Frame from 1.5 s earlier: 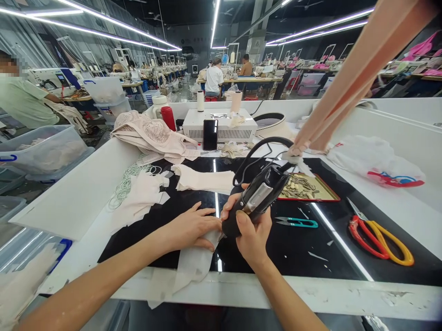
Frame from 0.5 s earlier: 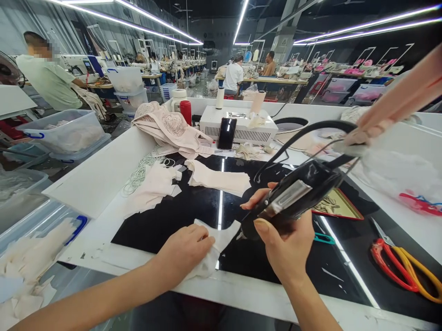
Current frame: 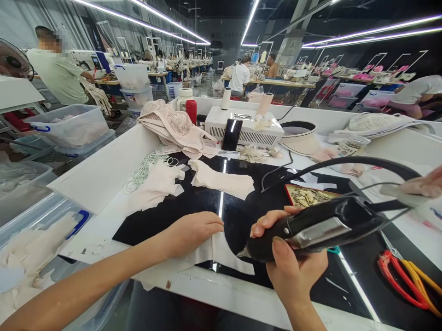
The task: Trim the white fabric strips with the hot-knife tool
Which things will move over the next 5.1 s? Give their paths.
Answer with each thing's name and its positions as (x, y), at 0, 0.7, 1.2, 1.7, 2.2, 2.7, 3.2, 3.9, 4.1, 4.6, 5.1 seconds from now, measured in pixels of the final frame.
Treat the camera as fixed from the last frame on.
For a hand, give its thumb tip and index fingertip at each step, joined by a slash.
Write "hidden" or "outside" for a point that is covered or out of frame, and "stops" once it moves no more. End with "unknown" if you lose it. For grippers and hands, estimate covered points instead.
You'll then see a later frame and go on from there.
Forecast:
black hot-knife tool: (314, 230) (331, 251) (329, 225) (290, 198) (286, 197) (288, 198) (296, 207) (298, 211) (291, 209) (288, 210) (321, 230)
left hand: (211, 230)/(224, 232) (213, 230)/(220, 231) (208, 230)/(218, 232) (209, 230)/(220, 233) (209, 230)/(219, 234) (209, 230)/(217, 233) (209, 231)/(218, 233) (214, 242)/(215, 248) (213, 246)/(217, 247) (213, 246)/(222, 246) (213, 245)/(223, 247)
right hand: (270, 233)/(286, 212) (282, 248)/(296, 224) (273, 219)/(288, 202) (246, 194)/(259, 183) (244, 193)/(256, 184) (244, 194)/(256, 183) (249, 202)/(261, 191) (258, 210)/(271, 197) (253, 209)/(266, 196) (250, 210)/(264, 197) (274, 226)/(288, 210)

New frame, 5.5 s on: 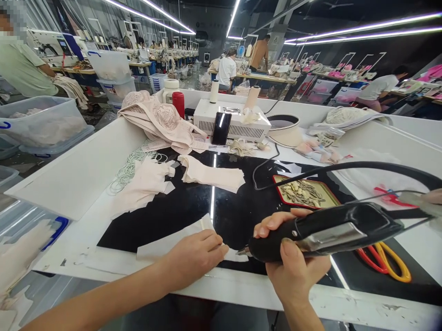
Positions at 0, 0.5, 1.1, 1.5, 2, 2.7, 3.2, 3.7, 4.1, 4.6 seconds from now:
black hot-knife tool: (323, 233) (317, 228) (289, 215) (279, 206) (310, 200) (364, 189) stops
white fabric piece: (186, 239) (187, 238) (185, 238) (184, 239) (213, 248) (216, 176) (209, 176) (213, 177) stops
white fabric piece: hidden hidden hidden hidden hidden hidden hidden (146, 194) (137, 191) (168, 246)
left hand: (220, 252)/(226, 252) (216, 253)/(224, 252) (215, 250)/(222, 251) (214, 249)/(219, 253) (216, 234)/(212, 238) (200, 155)/(204, 151) (158, 165)/(158, 167) (150, 182)/(142, 186) (141, 165)/(137, 172) (192, 203)/(189, 204)
right hand: (280, 233)/(293, 215) (274, 229)/(287, 211) (255, 214)/(268, 201) (248, 208)/(260, 197) unknown

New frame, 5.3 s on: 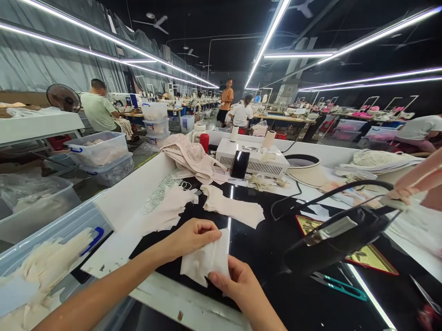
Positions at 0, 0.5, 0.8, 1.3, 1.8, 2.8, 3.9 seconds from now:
black hot-knife tool: (333, 238) (333, 238) (333, 238) (333, 238) (333, 238) (333, 238) (338, 224)
white fabric piece: (209, 257) (213, 255) (238, 267) (241, 272) (236, 271) (234, 266) (229, 260)
left hand: (224, 234)/(214, 245) (225, 230)/(220, 240) (246, 291)/(239, 273) (238, 281)/(239, 284) (234, 294)/(234, 295) (235, 284)/(238, 286) (245, 298)/(242, 303)
right hand: (209, 275)/(208, 271) (224, 265)/(233, 285) (261, 245)/(248, 238) (274, 267)/(251, 251) (278, 279)/(268, 260) (278, 266)/(255, 247) (307, 225)/(324, 215)

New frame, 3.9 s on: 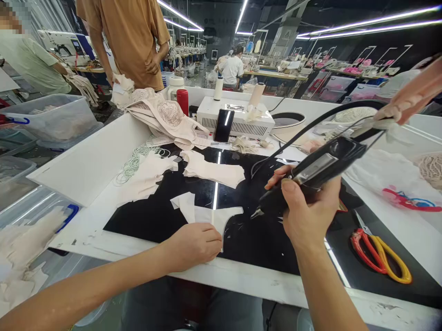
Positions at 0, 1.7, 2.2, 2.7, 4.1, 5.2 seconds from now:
black hot-knife tool: (312, 174) (289, 214) (296, 216) (298, 215) (288, 220) (285, 220)
white fabric piece: (207, 219) hidden hidden (198, 206) (206, 216) (206, 217)
right hand: (280, 179)/(299, 167) (225, 227)/(254, 203) (229, 224)/(260, 204) (240, 226)/(259, 204) (253, 226)/(280, 198) (253, 219)/(278, 198)

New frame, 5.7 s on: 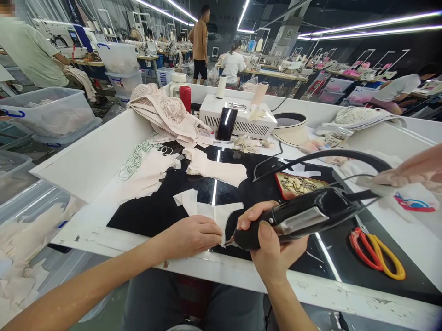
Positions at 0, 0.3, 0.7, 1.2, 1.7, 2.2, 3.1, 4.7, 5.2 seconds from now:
black hot-knife tool: (296, 219) (292, 224) (333, 200) (323, 193) (316, 190) (316, 191) (314, 190) (300, 183) (298, 184)
white fabric piece: (209, 214) (211, 215) (209, 222) (202, 224) (201, 223) (201, 223) (200, 223) (197, 218) (199, 222)
left hand: (218, 242)/(223, 245) (219, 244)/(226, 243) (219, 257)/(225, 255) (233, 227)/(242, 223) (232, 225)/(241, 224) (231, 225)/(241, 225) (229, 225)/(238, 225) (213, 214)/(234, 225) unknown
right hand: (259, 219)/(286, 197) (254, 224)/(284, 202) (297, 195)/(326, 185) (289, 190)/(314, 183) (285, 189)/(310, 180) (283, 190)/(306, 185) (282, 189)/(305, 186) (275, 183)/(291, 180) (272, 185)/(290, 181)

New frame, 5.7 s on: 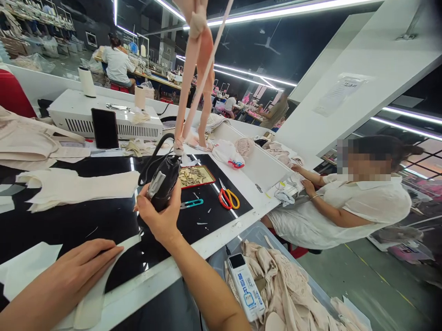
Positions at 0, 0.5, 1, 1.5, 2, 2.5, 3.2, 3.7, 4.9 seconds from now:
black hot-knife tool: (162, 185) (165, 190) (154, 191) (153, 192) (160, 190) (158, 198) (166, 197) (171, 206) (169, 217)
white fabric piece: (73, 284) (73, 290) (75, 289) (77, 288) (75, 289) (74, 290) (72, 291) (83, 279) (86, 275)
right hand: (133, 195)/(155, 181) (141, 198)/(163, 183) (129, 200)/(152, 177) (127, 202)/(150, 182) (136, 198)/(156, 183) (130, 209)/(154, 184) (141, 208)/(164, 181) (144, 216)/(166, 196) (137, 229)/(165, 199)

